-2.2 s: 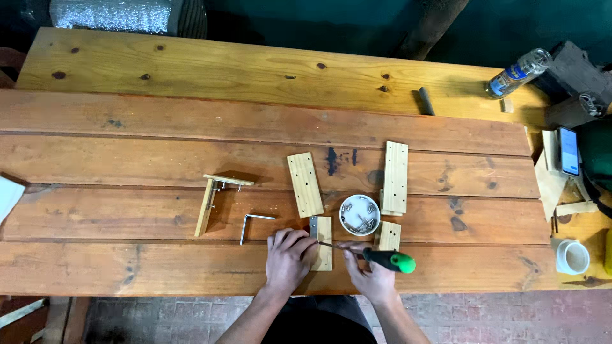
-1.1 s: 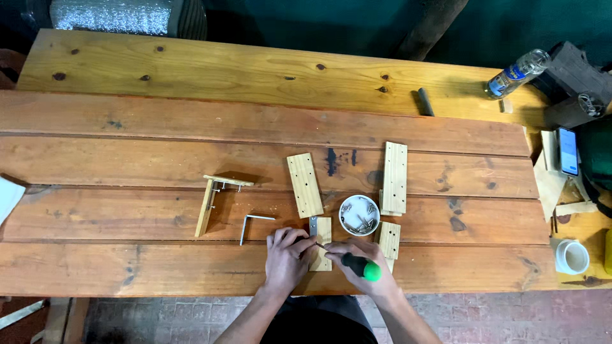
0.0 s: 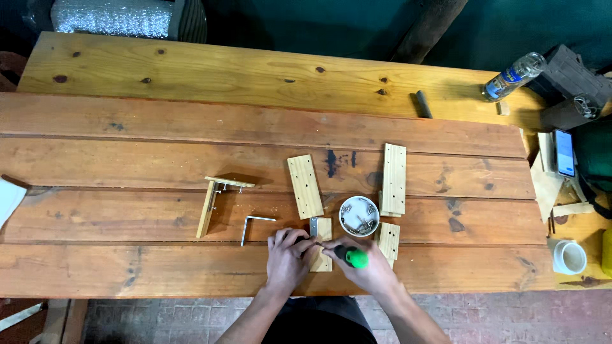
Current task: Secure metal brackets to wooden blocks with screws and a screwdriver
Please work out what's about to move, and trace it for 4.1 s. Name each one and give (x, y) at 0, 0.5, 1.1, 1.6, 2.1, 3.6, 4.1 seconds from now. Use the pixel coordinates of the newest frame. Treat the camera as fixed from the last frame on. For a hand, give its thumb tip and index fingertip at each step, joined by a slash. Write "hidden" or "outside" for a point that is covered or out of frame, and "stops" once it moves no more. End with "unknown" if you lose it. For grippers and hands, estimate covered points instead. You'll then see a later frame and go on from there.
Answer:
green and black screwdriver: (342, 252) (345, 246) (336, 220) (336, 223) (336, 223) (335, 228) (370, 232)
left hand: (317, 246)/(317, 238) (317, 244)/(317, 238) (319, 244)/(316, 240) (317, 243)/(316, 243) (318, 245)/(315, 242) (316, 232)/(314, 229) (313, 230)/(312, 228)
right hand: (323, 253)/(325, 246) (323, 248)/(328, 243) (332, 248)/(342, 245) (346, 233)/(348, 230) (350, 211)/(348, 211) (334, 248)/(340, 248) (345, 232)/(345, 233)

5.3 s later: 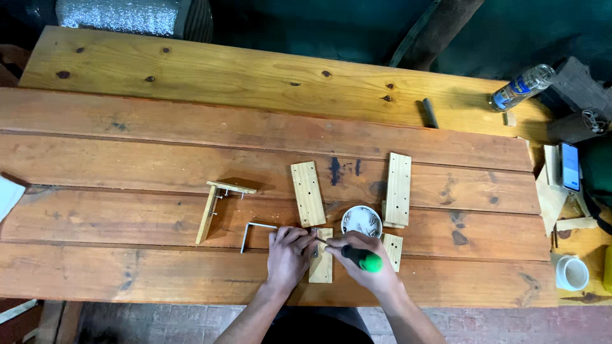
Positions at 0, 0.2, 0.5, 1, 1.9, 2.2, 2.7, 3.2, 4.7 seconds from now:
green and black screwdriver: (350, 252) (348, 242) (350, 244) (347, 234) (346, 224) (341, 231) stops
short wooden block: (322, 255) (322, 255) (322, 255) (322, 255) (323, 254) (323, 253) (318, 246) (332, 272) (372, 219)
metal L-bracket: (315, 236) (314, 235) (315, 235) (314, 234) (316, 234) (316, 234) (313, 234) hidden (351, 246)
long wooden block with holes: (308, 194) (308, 194) (308, 194) (308, 194) (308, 194) (308, 194) (308, 194) (308, 194) (325, 242)
left hand: (317, 241)/(317, 232) (317, 240)/(317, 232) (318, 240)/(317, 234) (319, 240)/(316, 235) (319, 240)/(314, 236) (318, 239)/(316, 239) (321, 262)/(305, 236) (314, 272)/(324, 261) (335, 253)/(314, 233)
right hand: (327, 251)/(332, 245) (324, 243)/(332, 239) (330, 243)/(325, 238) (326, 236)/(330, 234) (337, 248)/(346, 248) (334, 257)/(351, 264) (343, 260)/(343, 251) (330, 263)/(335, 267) (365, 231)/(369, 222)

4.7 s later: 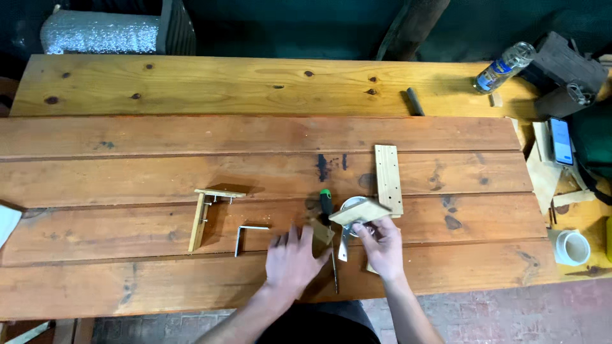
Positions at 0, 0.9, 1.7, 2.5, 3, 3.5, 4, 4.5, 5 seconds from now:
short wooden block: (361, 211) (320, 221) (315, 221) stops
metal L-bracket: (344, 241) (321, 235) stops
long wooden block with holes: (318, 239) (314, 262) stops
left hand: (330, 249)/(307, 232) (319, 258)/(298, 239) (316, 257)/(319, 248) (315, 252)/(320, 247) (316, 252)/(320, 246) (316, 253)/(322, 245) (320, 254)/(317, 254) (317, 252)/(321, 246) (324, 251)/(321, 249)
right hand: (357, 225)/(360, 215) (327, 226)/(329, 218) (329, 232)/(330, 214) (350, 230)/(350, 230) (350, 231)/(352, 235) (352, 233)/(353, 235) (327, 252)/(323, 248) (326, 255)/(324, 252) (333, 256)/(336, 252)

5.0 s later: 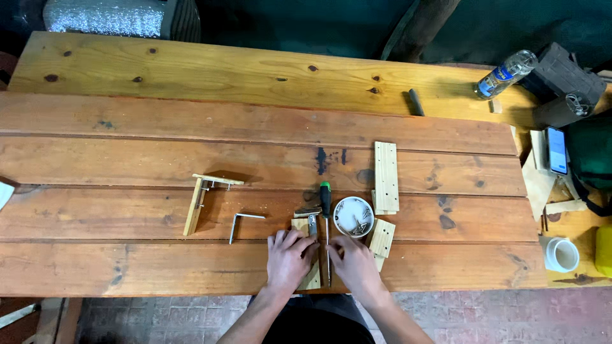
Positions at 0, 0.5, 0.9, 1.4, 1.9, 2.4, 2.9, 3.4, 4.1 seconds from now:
green and black screwdriver: (326, 218) (350, 217) (360, 248) (349, 256) (347, 253) (343, 260) (346, 251) (340, 251) (341, 251)

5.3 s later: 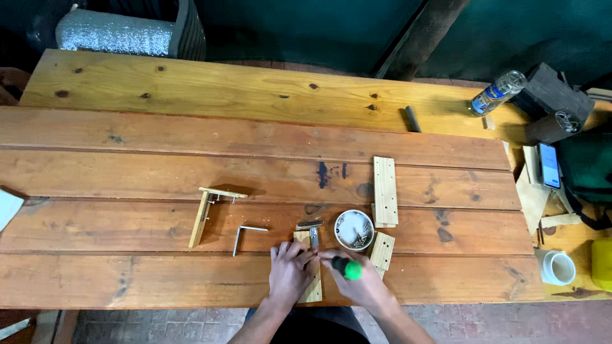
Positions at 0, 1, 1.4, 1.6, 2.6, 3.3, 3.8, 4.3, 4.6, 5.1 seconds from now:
green and black screwdriver: (338, 263) (342, 262) (342, 263) (346, 266) (329, 239) (342, 237) (332, 223) stops
left hand: (317, 255)/(316, 250) (317, 255)/(316, 252) (317, 255)/(316, 253) (318, 254)/(316, 253) (320, 254)/(318, 252) (319, 255)/(316, 253) (316, 254)/(316, 254) (311, 248)/(311, 242) (314, 249)/(313, 241) (312, 245)/(314, 235)
right hand: (326, 261)/(320, 255) (320, 258)/(326, 257) (321, 256)/(328, 257) (320, 258)/(334, 262) (323, 266)/(335, 268) (334, 256)/(343, 259) (341, 225)/(341, 225) (321, 240)/(320, 238) (319, 240)/(317, 238) (323, 243)/(315, 238)

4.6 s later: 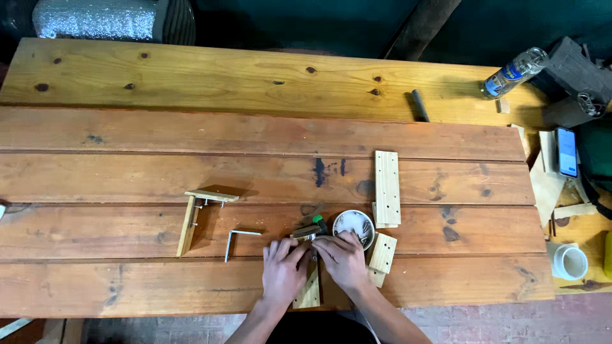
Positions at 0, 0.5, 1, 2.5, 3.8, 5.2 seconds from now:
green and black screwdriver: (322, 230) (322, 230) (329, 250) (347, 268) (340, 266) (335, 270)
right hand: (316, 244)/(313, 242) (320, 248)/(311, 242) (332, 267)/(339, 263) (329, 260)/(329, 252) (328, 255)/(326, 251) (322, 259)/(318, 252)

